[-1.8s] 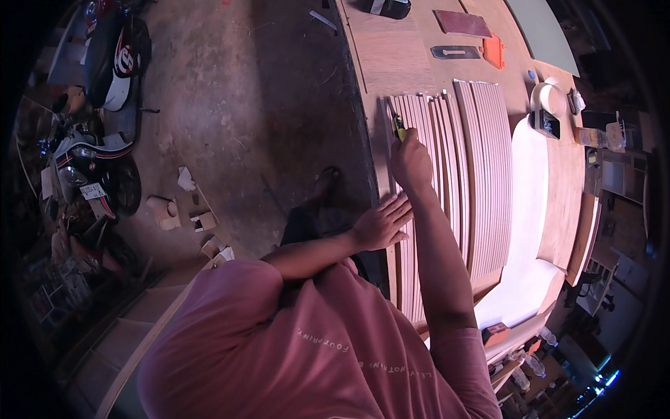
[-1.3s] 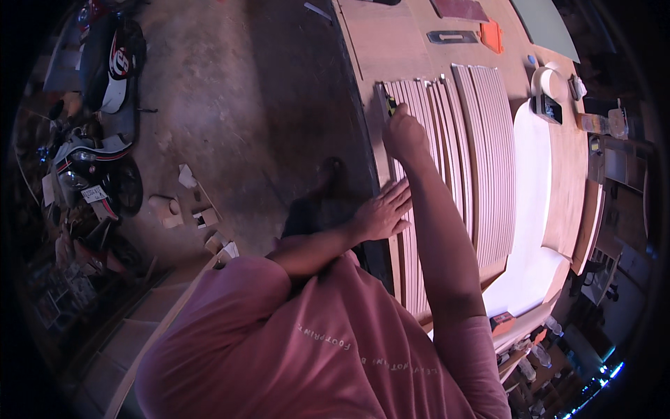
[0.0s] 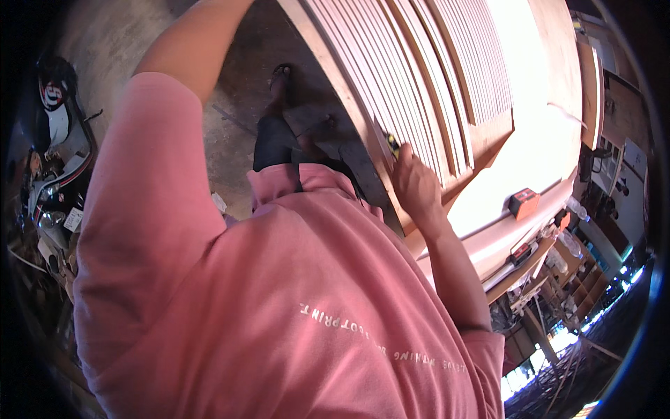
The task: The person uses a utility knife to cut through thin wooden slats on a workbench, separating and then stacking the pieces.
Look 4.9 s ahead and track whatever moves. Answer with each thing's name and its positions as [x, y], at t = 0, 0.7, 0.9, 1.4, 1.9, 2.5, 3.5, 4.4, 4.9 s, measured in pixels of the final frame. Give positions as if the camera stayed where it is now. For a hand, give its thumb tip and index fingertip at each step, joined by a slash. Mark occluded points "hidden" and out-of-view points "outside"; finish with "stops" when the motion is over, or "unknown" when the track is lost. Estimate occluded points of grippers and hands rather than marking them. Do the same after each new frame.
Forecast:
yellow and black utility knife: [393, 144] [423, 239] [460, 210] [497, 123] [492, 139] stops
bundle of thin wooden slats: [393, 75] [393, 75] [393, 75] [393, 75] [378, 28] [384, 35] [369, 31] [379, 30] hidden
right hand: [400, 162]/[405, 160] [425, 251]/[431, 248] [456, 224]/[460, 218] [490, 124]/[507, 132] [426, 109]/[445, 101] [415, 93]/[432, 86] [378, 90]/[392, 80] [381, 104]/[381, 77] outside

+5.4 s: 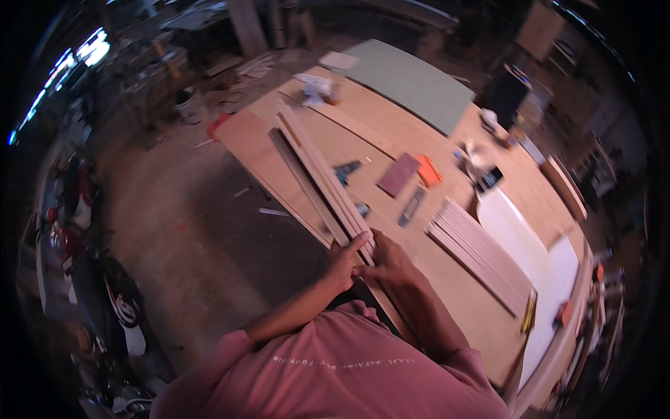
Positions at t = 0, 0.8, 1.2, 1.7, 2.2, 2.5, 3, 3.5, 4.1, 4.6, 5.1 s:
yellow and black utility knife: [529, 312] [529, 312] [529, 312] [529, 312] [529, 312] [529, 312] [522, 303] [520, 305] [504, 348] [516, 350] [500, 317]
bundle of thin wooden slats: [341, 209] [317, 126] [328, 129] [339, 133] stops
flat panel of joined wooden slats: [482, 255] [482, 255] [482, 255] [482, 255] [482, 255] [482, 255] [474, 262] [468, 262] [448, 311] [448, 310] [445, 305]
left hand: [362, 237]/[360, 231] [323, 124]/[329, 132] [322, 135]/[324, 146] [318, 142]/[303, 136] [433, 228]/[428, 208] [439, 217]/[425, 199] [435, 220]/[419, 204] [432, 217]/[416, 201] [425, 274]/[409, 256] [451, 294]/[449, 273] [457, 287]/[442, 272]
right hand: [354, 273]/[366, 233] [319, 139]/[325, 127] [322, 134]/[331, 127] [397, 227]/[406, 225] [466, 337]/[473, 336] [517, 318]/[525, 314] [519, 315]/[523, 311] [523, 302]/[522, 305] [508, 345]/[507, 345] [516, 345]/[517, 342] [500, 315]/[494, 309]

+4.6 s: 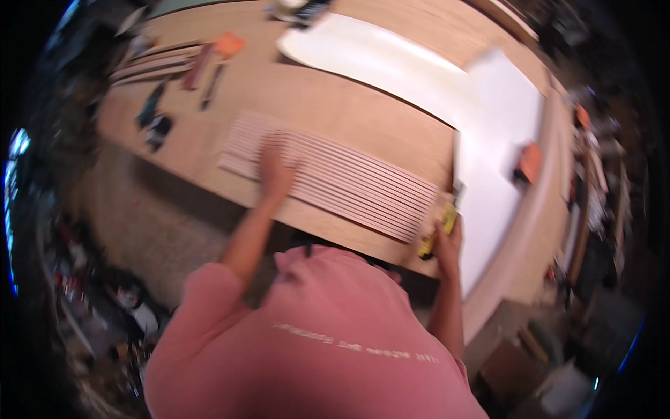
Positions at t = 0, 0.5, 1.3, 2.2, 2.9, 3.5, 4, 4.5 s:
yellow and black utility knife: [441, 227] [369, 176] [272, 113] [269, 115] [277, 115] [429, 181] [474, 205] [292, 118]
left hand: [297, 157]/[276, 132] [295, 146]/[266, 134] [278, 133]/[255, 120] [281, 133]/[255, 120] [278, 129]/[252, 117] [271, 129]/[255, 114] [271, 130]/[257, 115] [269, 132]/[248, 123]
right hand: [439, 219]/[445, 213] [368, 173]/[362, 165] [277, 119]/[281, 113] [278, 121]/[280, 113] [290, 124]/[291, 114] [444, 186]/[443, 182] [485, 214]/[486, 206] [299, 130]/[301, 119]

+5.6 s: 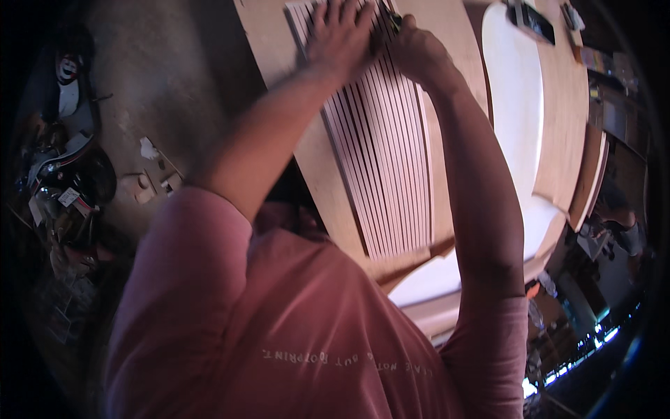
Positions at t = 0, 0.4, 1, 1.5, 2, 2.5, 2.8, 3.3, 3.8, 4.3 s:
yellow and black utility knife: [394, 21] [428, 191] [436, 270] [402, 28] [394, 20] [390, 21] [408, 85] [425, 254] [451, 237] [394, 25]
left hand: [382, 40]/[377, 1] [374, 31]/[383, 3] [364, 32]/[373, 5] [380, 40]/[364, 2] [381, 43]/[366, 2] [380, 43]/[369, 4] [378, 32]/[384, 1] [372, 28]/[379, 1] [376, 34]/[389, 8] [378, 41]/[365, 5]
right hand: [400, 46]/[407, 39] [434, 204]/[435, 199] [431, 283]/[439, 278] [396, 44]/[411, 42] [389, 35]/[405, 35] [393, 34]/[401, 31] [417, 102]/[422, 92] [424, 266]/[430, 261] [441, 246]/[450, 241] [389, 37]/[405, 38]

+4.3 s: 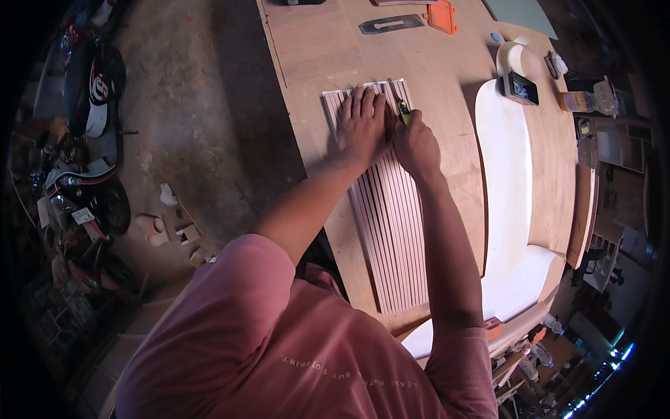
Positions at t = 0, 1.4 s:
yellow and black utility knife: [404, 112] [412, 162]
right hand: [400, 124]/[413, 123] [417, 176]/[421, 170]

